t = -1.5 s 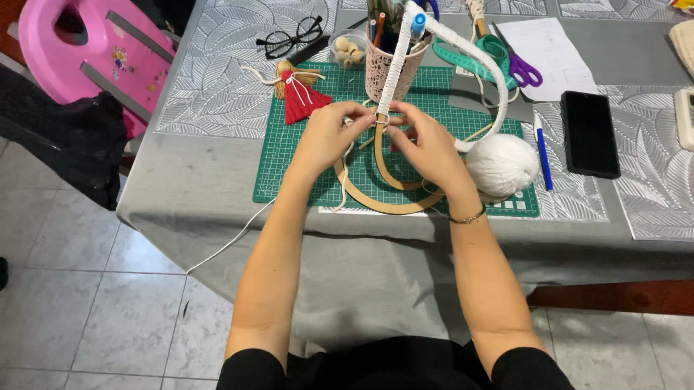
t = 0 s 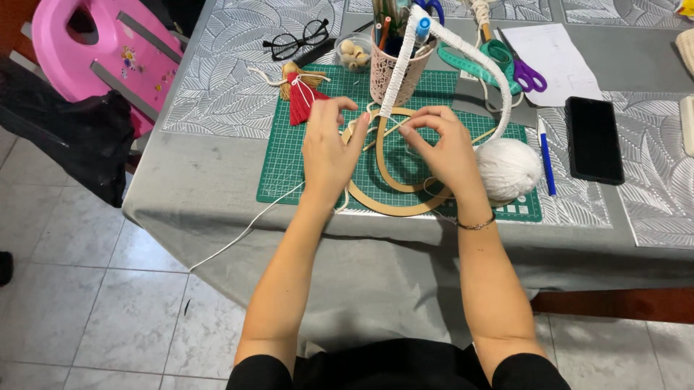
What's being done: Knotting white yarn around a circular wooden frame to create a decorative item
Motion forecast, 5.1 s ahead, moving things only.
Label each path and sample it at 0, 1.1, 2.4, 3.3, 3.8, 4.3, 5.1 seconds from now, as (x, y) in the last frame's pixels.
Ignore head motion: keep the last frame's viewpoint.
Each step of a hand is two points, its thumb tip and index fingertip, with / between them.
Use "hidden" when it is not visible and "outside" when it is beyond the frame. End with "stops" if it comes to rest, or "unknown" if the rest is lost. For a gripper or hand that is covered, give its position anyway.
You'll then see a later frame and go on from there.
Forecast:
strand of white yarn: (380, 124) (386, 125) (384, 129) (386, 131) (429, 117) (398, 166) (387, 124)
left hand: (365, 114)/(352, 109) (376, 116)/(372, 110) (376, 124)/(375, 118) (379, 124)/(380, 122) (354, 116)/(360, 124) (339, 125)/(336, 136) (369, 113)/(371, 112)
right hand: (404, 129)/(405, 131) (384, 127)/(402, 128) (391, 128)/(397, 123) (398, 123)/(398, 125) (537, 113)/(522, 129) (582, 160)/(592, 160) (406, 117)/(407, 119)

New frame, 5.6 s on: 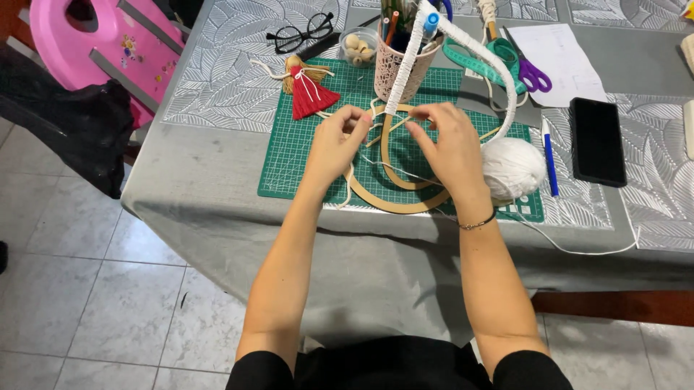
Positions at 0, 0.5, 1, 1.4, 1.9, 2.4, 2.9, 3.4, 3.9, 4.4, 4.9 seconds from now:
strand of white yarn: (380, 121) (380, 131) (395, 122) (397, 119) (391, 127) (382, 120) (384, 121) (381, 119) (381, 120) (327, 175) (369, 131)
left hand: (371, 118)/(373, 125) (364, 103)/(362, 86) (390, 123)/(381, 124) (389, 123)/(380, 127) (381, 119)/(383, 120) (382, 122)/(384, 107) (378, 117)/(377, 113) (378, 113)/(380, 114) (381, 122)/(374, 120) (269, 207)/(274, 227) (335, 153)/(329, 132)
right hand: (407, 122)/(411, 114) (393, 137)/(390, 135) (410, 118)/(411, 112) (411, 106)/(409, 118) (396, 129)/(393, 130) (379, 127)/(382, 124) (391, 122)/(394, 119) (376, 110)/(370, 108) (380, 113)/(378, 116) stops

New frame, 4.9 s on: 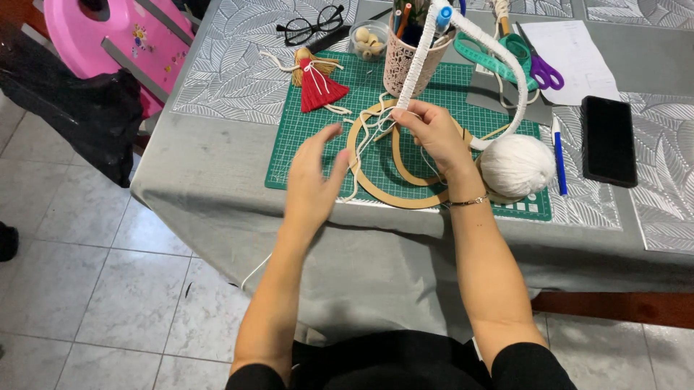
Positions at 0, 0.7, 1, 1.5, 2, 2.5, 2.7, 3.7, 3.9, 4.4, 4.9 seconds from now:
strand of white yarn: (380, 128) (413, 122) (410, 114) (398, 118) (401, 116) (401, 119) (408, 119) (394, 121) stops
left hand: (346, 148)/(340, 127) (394, 129)/(391, 123) (375, 109)/(375, 119) (383, 120)/(388, 117) (387, 115)/(391, 116) (372, 104)/(363, 98) (409, 140)/(405, 133) (392, 111)/(384, 112) (378, 114)/(384, 120) (379, 127)/(383, 124) (383, 123)/(381, 117)
right hand: (393, 113)/(389, 111) (445, 109)/(433, 127) (457, 105)/(451, 115) (418, 121)/(410, 101) (413, 118)/(411, 123) (418, 122)/(416, 129) (413, 115)/(404, 123) (395, 120)/(409, 121) (395, 119)/(409, 120) (396, 120)/(409, 121) (403, 120)/(418, 116)

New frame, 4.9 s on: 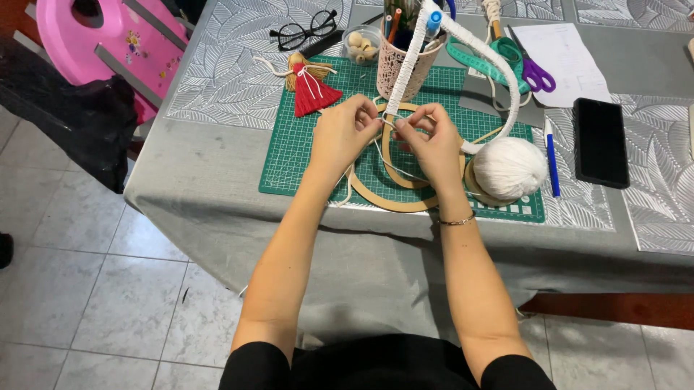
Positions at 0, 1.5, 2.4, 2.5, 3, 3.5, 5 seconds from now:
strand of white yarn: (387, 124) (385, 128) (442, 112) (458, 110) (411, 132) (392, 119) (417, 182)
left hand: (378, 126)/(375, 119) (385, 128)/(382, 125) (354, 109)/(348, 125) (351, 111)/(344, 127) (380, 121)/(378, 133) (375, 112)/(378, 115) (459, 211)/(463, 183)
right hand: (397, 123)/(412, 119) (389, 127)/(392, 121) (534, 84)/(518, 96) (581, 87)/(571, 94) (472, 131)/(478, 113) (404, 122)/(406, 127) (494, 180)/(527, 145)

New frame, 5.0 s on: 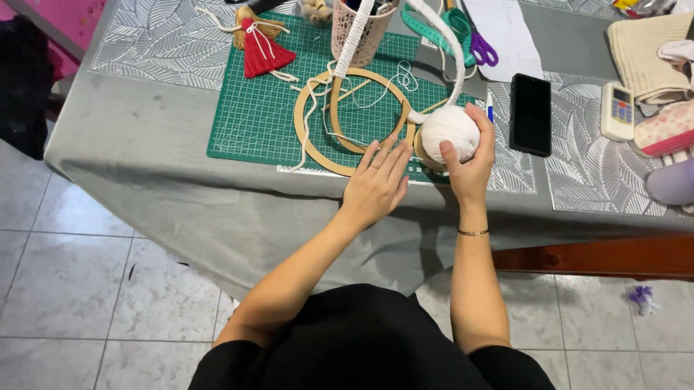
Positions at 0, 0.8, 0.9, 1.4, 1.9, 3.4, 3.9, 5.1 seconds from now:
strand of white yarn: (369, 145) (393, 200) (393, 206) (365, 223) (353, 242) (259, 199) (259, 202) (293, 198)
left hand: (408, 174)/(411, 147) (396, 200)/(394, 198) (392, 205)/(391, 205) (362, 224)/(364, 225) (340, 236)/(348, 250) (396, 164)/(396, 154) (392, 140)/(394, 151) (310, 85)/(304, 58)
right hand: (439, 143)/(469, 110) (454, 138)/(474, 110) (451, 142)/(464, 113) (446, 147)/(480, 115) (425, 157)/(458, 123) (418, 155)/(471, 117) (430, 158)/(480, 118) (361, 85)/(367, 59)

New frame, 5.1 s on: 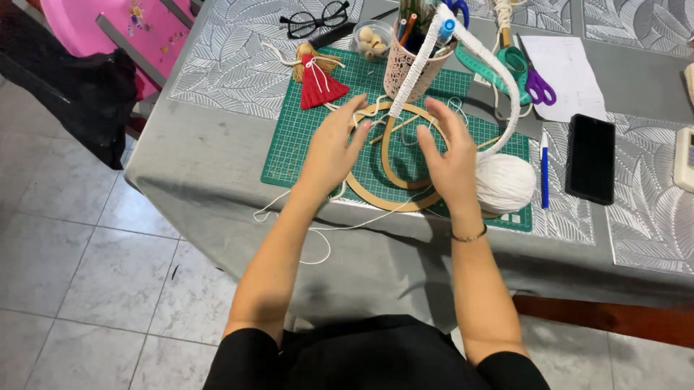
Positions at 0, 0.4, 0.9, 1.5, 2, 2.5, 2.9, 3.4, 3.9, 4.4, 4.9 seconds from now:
strand of white yarn: (342, 227) (391, 123) (390, 118) (390, 138) (401, 124) (397, 122) (388, 130) (390, 127) (394, 124) (379, 123) (383, 123)
left hand: (368, 123)/(365, 97) (383, 123)/(383, 123) (373, 116)/(368, 99) (385, 124)/(380, 99) (393, 128)/(381, 133) (388, 126)/(380, 135) (379, 125)/(382, 124) (387, 128)/(388, 122) (382, 123)/(379, 121) (373, 110)/(370, 102) (380, 123)/(376, 126)
right hand: (419, 126)/(428, 101) (399, 124)/(397, 122) (410, 121)/(415, 111) (401, 139)/(402, 139) (413, 126)/(415, 127) (414, 120)/(407, 137) (394, 137)/(390, 134) (395, 130)/(405, 122) (416, 123)/(403, 111) (384, 121)/(381, 120) (387, 122)/(384, 124)

